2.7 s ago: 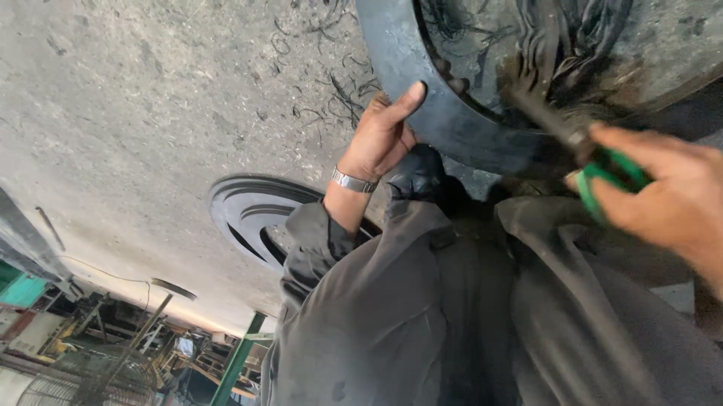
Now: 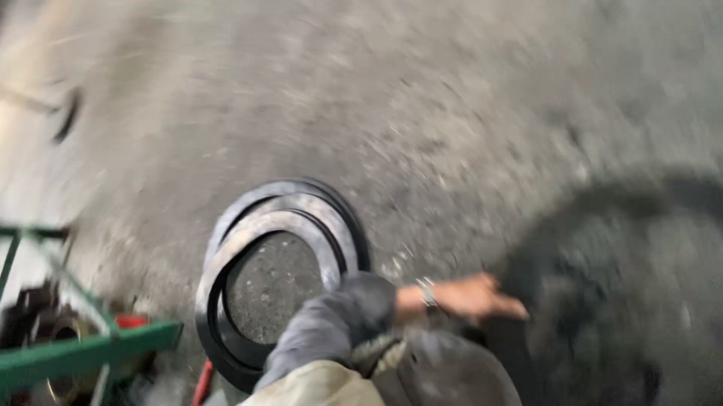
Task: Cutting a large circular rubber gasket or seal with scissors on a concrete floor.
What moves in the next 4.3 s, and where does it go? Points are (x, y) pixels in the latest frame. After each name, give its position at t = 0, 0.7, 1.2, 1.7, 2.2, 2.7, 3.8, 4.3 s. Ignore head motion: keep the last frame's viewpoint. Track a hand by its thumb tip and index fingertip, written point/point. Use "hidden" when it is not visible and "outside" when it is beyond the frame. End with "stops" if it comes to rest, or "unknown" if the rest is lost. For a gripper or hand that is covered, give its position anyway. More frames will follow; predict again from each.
green-handled scissors: hidden (701, 361) (668, 361) (662, 396) (612, 381) (615, 373) stops
large black rubber ring gasket: (531, 259) (694, 321) (683, 325) (647, 298) (647, 291) (647, 290) (630, 292) (641, 285)
left hand: (494, 314)/(518, 311) (462, 273)/(458, 286) (578, 317)/(566, 296) (627, 309)/(627, 298) (634, 305)/(634, 292) (634, 307)/(633, 294) (606, 316)/(604, 301) (637, 295)/(628, 291)
right hand: (616, 386)/(645, 367) (675, 353)/(708, 345) (650, 359)/(686, 352) (639, 393)/(679, 393) (592, 389)/(628, 387) (590, 380)/(625, 376) (601, 378)/(632, 373) (597, 380)/(632, 378)

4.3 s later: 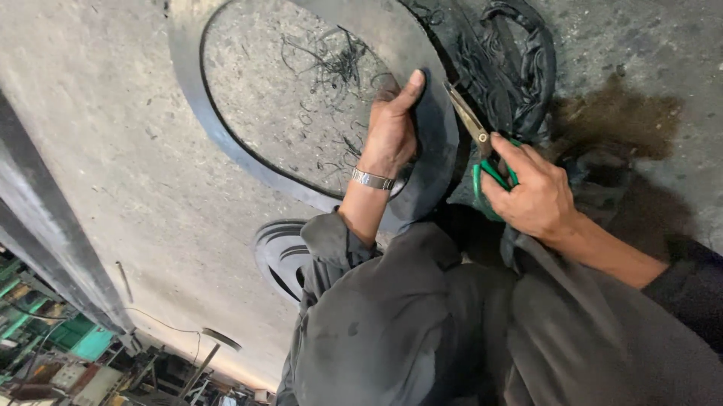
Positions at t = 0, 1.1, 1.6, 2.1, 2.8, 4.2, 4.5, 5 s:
green-handled scissors: (485, 149) (479, 142) (477, 127) (499, 160) (476, 130) (483, 148) (472, 136) (471, 123)
large black rubber ring gasket: (416, 59) (420, 57) (420, 59) (427, 60) (417, 59) (416, 78) (401, 67) (406, 60)
left hand: (419, 76)/(425, 68) (420, 75)/(420, 66) (424, 77)/(425, 66) (425, 77)/(428, 75) (420, 77)/(425, 75) (421, 114)/(427, 109) (375, 56)/(398, 54) (392, 60)/(398, 49)
right hand: (485, 173)/(498, 134) (477, 170)/(483, 140) (474, 151)/(487, 113) (495, 180)/(508, 143) (473, 156)/(485, 119) (482, 170)/(488, 137) (469, 158)/(480, 117) (470, 149)/(480, 109)

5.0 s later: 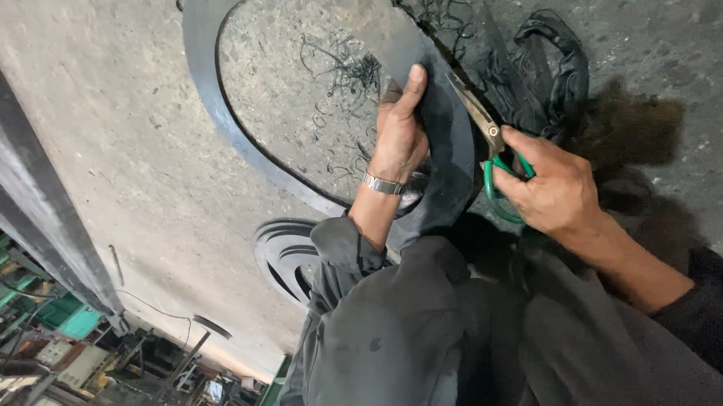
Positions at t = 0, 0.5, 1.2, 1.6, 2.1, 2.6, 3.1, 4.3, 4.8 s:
green-handled scissors: (495, 143) (493, 112) (468, 56) (463, 67) (468, 67) (457, 60) (443, 34) (481, 149) (508, 161)
large black rubber ring gasket: (429, 73) (417, 60) (419, 59) (416, 58) (421, 65) (415, 64) (415, 61) (442, 53) (438, 52)
left hand: (416, 72)/(421, 61) (422, 75)/(427, 61) (432, 82)/(435, 65) (432, 82)/(435, 63) (439, 88)/(443, 69) (437, 92)/(440, 72) (441, 93)/(445, 73) (422, 60)/(436, 64) (412, 40)/(432, 42)
right hand: (492, 170)/(505, 130) (494, 148)/(498, 109) (478, 88)/(475, 58) (472, 100)/(473, 61) (469, 102)/(478, 48) (460, 95)/(465, 48) (446, 67)/(457, 18) (469, 175)/(490, 138) (505, 180)/(520, 144)

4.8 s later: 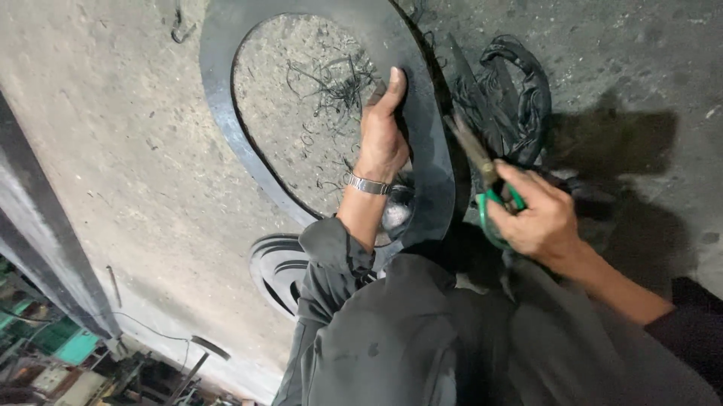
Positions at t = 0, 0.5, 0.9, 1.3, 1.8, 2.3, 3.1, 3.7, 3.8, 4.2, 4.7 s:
green-handled scissors: (489, 178) (472, 164) (471, 160) (466, 138) (476, 165) (468, 137) (459, 67) (423, 44) (428, 48) (471, 59) (474, 153)
large black rubber ring gasket: (419, 81) (420, 80) (422, 83) (420, 80) (422, 81) (419, 76) (425, 77) (417, 98) (419, 99) (442, 94) (447, 108)
left hand: (395, 72)/(414, 72) (400, 78)/(411, 74) (404, 81)/(411, 73) (408, 84)/(416, 77) (408, 83)/(416, 77) (412, 86)/(419, 77) (421, 93)/(431, 85) (402, 139)/(414, 128) (404, 174)/(405, 163) (366, 249)/(363, 244) (340, 214)/(330, 204)
right hand: (488, 196)/(500, 162) (464, 187)/(478, 151) (461, 183)/(475, 149) (457, 160)/(476, 123) (469, 186)/(486, 148) (463, 161)/(481, 123) (455, 88)/(462, 61) (421, 73)/(436, 24) (423, 73)/(437, 27) (450, 79)/(471, 39) (446, 171)/(463, 140)

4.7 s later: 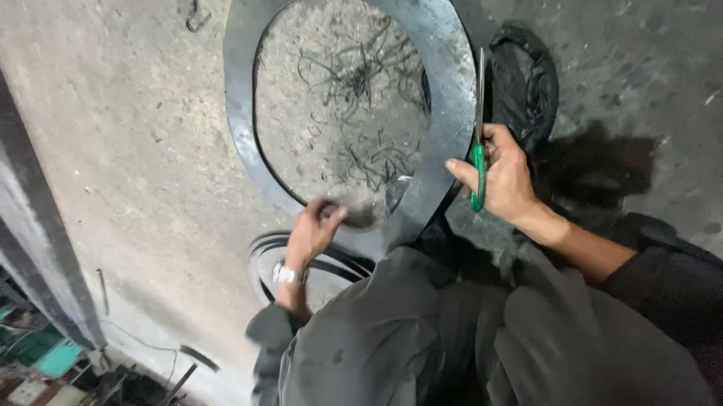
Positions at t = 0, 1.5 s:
green-handled scissors: (479, 144) (486, 161)
large black rubber ring gasket: (453, 101) (445, 70)
left hand: (346, 208)/(336, 199) (437, 81)/(441, 77)
right hand: (452, 162)/(469, 133) (483, 179)/(498, 146)

